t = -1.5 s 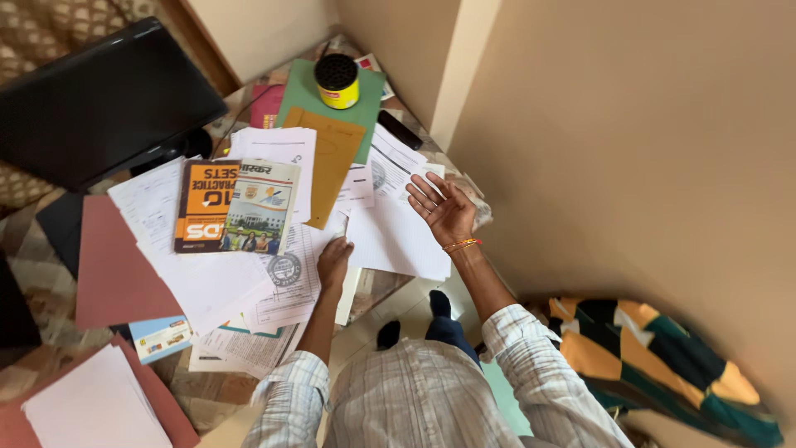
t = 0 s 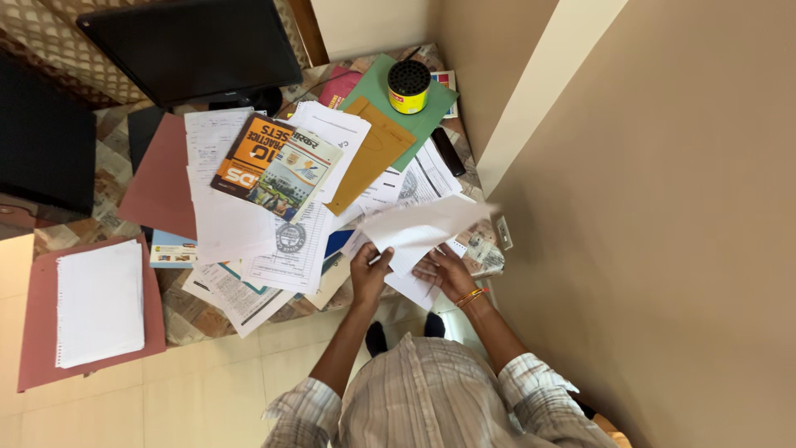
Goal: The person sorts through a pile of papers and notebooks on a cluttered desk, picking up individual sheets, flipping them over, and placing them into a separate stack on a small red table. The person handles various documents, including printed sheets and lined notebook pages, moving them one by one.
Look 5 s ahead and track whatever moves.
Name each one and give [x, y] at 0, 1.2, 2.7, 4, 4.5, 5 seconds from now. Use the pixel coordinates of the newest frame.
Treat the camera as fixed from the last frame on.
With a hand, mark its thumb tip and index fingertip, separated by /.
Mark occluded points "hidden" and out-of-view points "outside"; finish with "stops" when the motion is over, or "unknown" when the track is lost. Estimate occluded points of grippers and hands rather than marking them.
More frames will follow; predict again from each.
lined notebook sheet with punched edge: [423, 227] [383, 247] [182, 271] [70, 267] [113, 286] [116, 290]
left hand: [389, 251]/[387, 246] [348, 300]/[352, 289] outside/[12, 446] outside outside outside
right hand: [431, 252]/[427, 238] [413, 269]/[410, 264] [113, 396]/[118, 390] outside outside outside

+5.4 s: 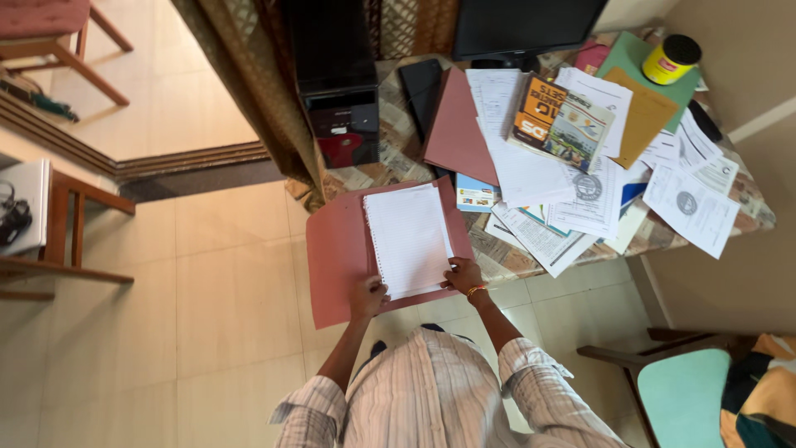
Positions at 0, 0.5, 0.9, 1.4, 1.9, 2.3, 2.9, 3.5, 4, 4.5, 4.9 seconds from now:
lined notebook sheet with punched edge: [409, 240] [391, 236] stops
printed sheet with round seal: [690, 207] [690, 207] [690, 207] [690, 207] [690, 207] [690, 207] [694, 217] [768, 186] [774, 211] [735, 209] [692, 197]
left hand: [387, 283]/[386, 277] [376, 286]/[379, 281] [447, 288]/[454, 283] [616, 306]/[617, 301] [705, 298]/[704, 295] [712, 227]/[697, 216] [725, 198]/[716, 201] outside outside outside outside
right hand: [444, 273]/[443, 263] [480, 280]/[477, 269] [593, 302]/[574, 290] [780, 346]/[753, 329] outside outside outside/[795, 238] outside outside outside outside

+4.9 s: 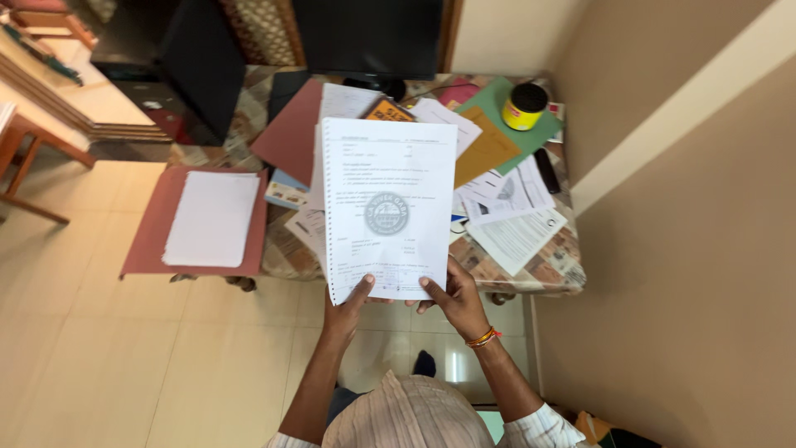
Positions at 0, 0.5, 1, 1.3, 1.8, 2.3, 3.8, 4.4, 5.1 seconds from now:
printed sheet with round seal: [388, 212] [259, 212] [169, 228] [143, 211] [132, 166] [141, 162] [157, 188] [151, 189] [150, 190]
left hand: [370, 276]/[375, 267] [193, 307]/[160, 267] [86, 320]/[77, 286] [58, 291]/[49, 262] [34, 223]/[24, 196] [59, 203]/[55, 183] [115, 224]/[124, 209] [108, 225]/[114, 216] [113, 228]/[124, 224]
right hand: [422, 280]/[421, 257] [277, 283]/[292, 237] [163, 295]/[165, 252] [139, 267]/[137, 224] [133, 219]/[125, 180] [143, 208]/[136, 180] [165, 224]/[172, 201] [179, 233]/[187, 218] [194, 252]/[203, 242]

